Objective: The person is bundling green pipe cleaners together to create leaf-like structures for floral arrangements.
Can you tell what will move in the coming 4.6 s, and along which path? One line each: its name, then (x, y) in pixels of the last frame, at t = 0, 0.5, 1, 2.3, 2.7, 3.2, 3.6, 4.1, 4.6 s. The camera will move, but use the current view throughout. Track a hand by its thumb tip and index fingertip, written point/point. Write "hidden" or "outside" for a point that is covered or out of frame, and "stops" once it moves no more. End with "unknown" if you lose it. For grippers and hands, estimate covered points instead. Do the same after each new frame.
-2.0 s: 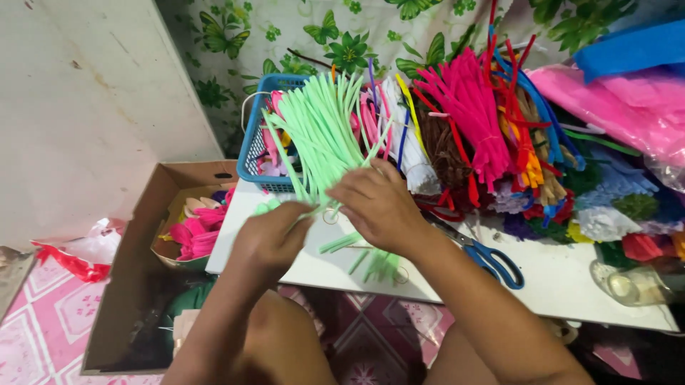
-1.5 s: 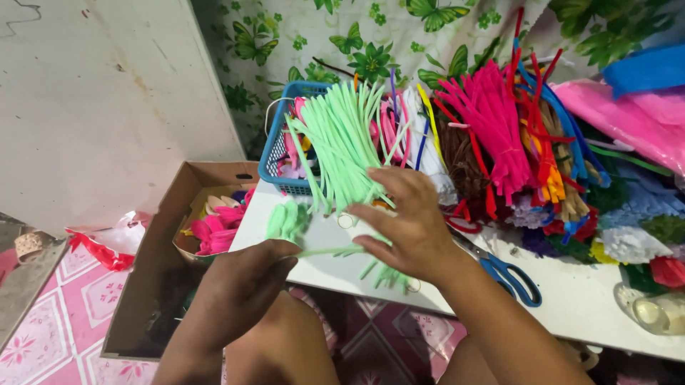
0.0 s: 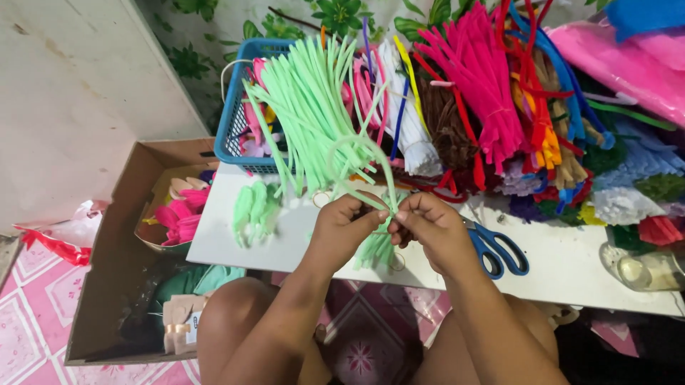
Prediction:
folded green pipe cleaner bundle: (362, 169) (345, 174) (330, 191) (318, 193) (333, 203) (360, 231) (372, 231) (359, 233) (366, 227)
short green pipe cleaner: hidden hidden hidden hidden hidden (402, 205) (389, 240) (374, 240) (370, 229)
left hand: (390, 214)/(386, 213) (382, 217)/(375, 215) (364, 229)/(359, 219) (293, 179)/(308, 178) (314, 185)/(322, 185) (357, 217)/(360, 212) (365, 215)/(367, 211) (348, 216)/(354, 213) (358, 216)/(360, 211)
right hand: (399, 214)/(399, 212) (392, 224)/(392, 227) (390, 236)/(390, 252) (436, 226)/(434, 221) (379, 228)/(384, 226) (413, 231)/(413, 219) (402, 249)/(397, 240) (410, 267)/(395, 251) (384, 239)/(381, 225)

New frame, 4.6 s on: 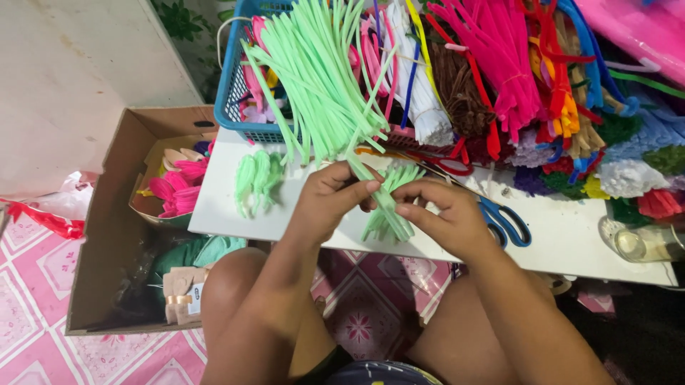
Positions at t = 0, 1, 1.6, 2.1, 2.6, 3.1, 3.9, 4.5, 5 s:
folded green pipe cleaner bundle: (381, 199) (379, 189) (383, 192) (406, 219) (411, 208) (403, 176) (410, 197) (401, 221) (398, 243)
left hand: (372, 187)/(374, 182) (370, 175)/(368, 176) (376, 181)/(371, 179) (405, 213)/(389, 218) (400, 208)/(394, 214) (398, 180)/(398, 182) (410, 181)/(412, 181) (410, 236)/(394, 246) (406, 259)/(400, 262)
right hand: (400, 212)/(396, 197) (390, 197)/(392, 193) (390, 203)/(386, 207) (420, 227)/(422, 236) (424, 215)/(422, 211) (406, 187)/(404, 192) (400, 213)/(393, 229) (407, 223)/(408, 222) (339, 144)/(328, 145)

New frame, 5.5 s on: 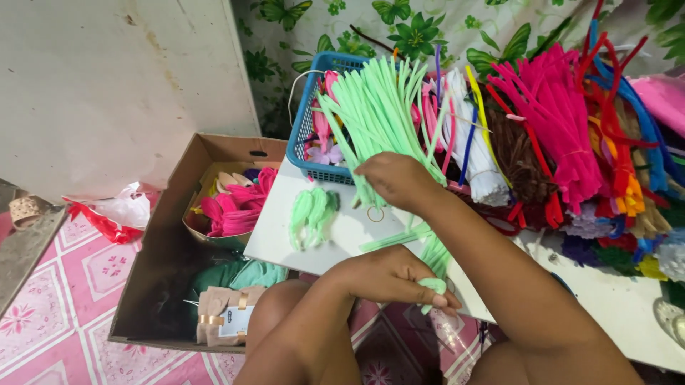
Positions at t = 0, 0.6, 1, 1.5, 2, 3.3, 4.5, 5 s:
folded green pipe cleaner bundle: (431, 288) (409, 226) (417, 226) (417, 222) (400, 208) (446, 266) (454, 325) (449, 324)
long green pipe cleaner: hidden (554, 275) (437, 245) (439, 256) (475, 244) (455, 298) (473, 315) (468, 307)
left hand: (439, 303)/(448, 304) (421, 229)/(433, 225) (430, 232)/(439, 224) (430, 228)/(416, 245) (399, 218)/(411, 201) (439, 267)/(433, 263) (453, 338)/(444, 344) (455, 312)/(459, 317)
right hand: (373, 177)/(359, 170) (555, 220)/(552, 199) (439, 257)/(437, 251) (433, 262)/(435, 249) (552, 293)/(549, 276) (465, 247)/(449, 238) (473, 325)/(474, 316) (484, 320)/(492, 319)

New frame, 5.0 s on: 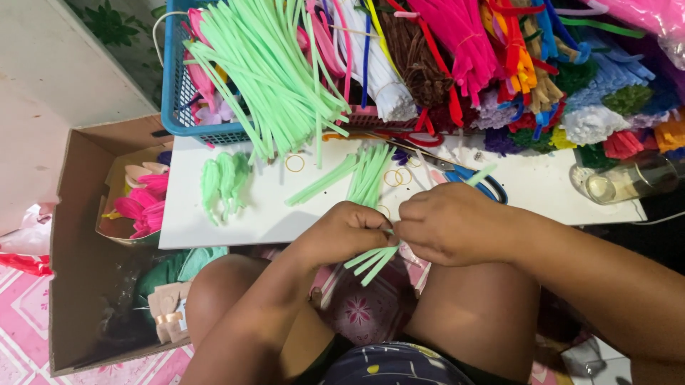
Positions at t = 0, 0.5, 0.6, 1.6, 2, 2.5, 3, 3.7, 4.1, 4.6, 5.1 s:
folded green pipe cleaner bundle: (380, 252) (378, 255) (378, 255) (392, 228) (389, 244) (383, 223) (336, 187) (358, 192) (356, 198) (353, 202) (360, 212)
long green pipe cleaner: (394, 230) (391, 227) (389, 225) (399, 216) (409, 233) (382, 200) (335, 170) (355, 174) (353, 177) (351, 180) (355, 187)
thin wooden skewer: hidden hidden hidden hidden hidden hidden hidden hidden (362, 180) (359, 183) (369, 192)
left hand: (386, 238)/(390, 242) (388, 241)/(389, 241) (388, 239)/(386, 244) (390, 225)/(387, 227) (395, 232)/(389, 241) (382, 218)/(380, 218) (326, 181)/(324, 176) (352, 186)/(344, 186) (353, 187)/(347, 185) (352, 189)/(349, 198) (351, 190)/(342, 192)
right hand: (407, 238)/(415, 235) (400, 240)/(405, 235) (400, 238)/(401, 233) (403, 225)/(407, 236) (415, 234)/(403, 225) (399, 199)/(398, 204) (447, 158)/(453, 161) (508, 218)/(495, 189) (411, 186)/(393, 183) (371, 179)/(366, 172) (375, 188)/(370, 184)

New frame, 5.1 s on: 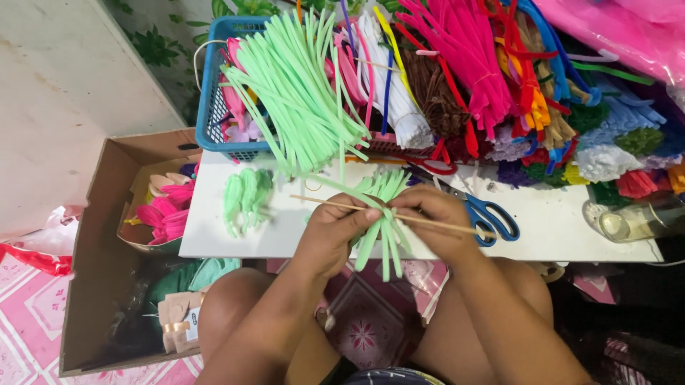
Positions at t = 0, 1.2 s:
long green pipe cleaner: (380, 209) (367, 194)
thin wooden skewer: (393, 215) (376, 202)
left hand: (376, 211)/(367, 213) (364, 201)/(360, 207)
right hand: (398, 211)/(395, 207) (402, 235)/(395, 229)

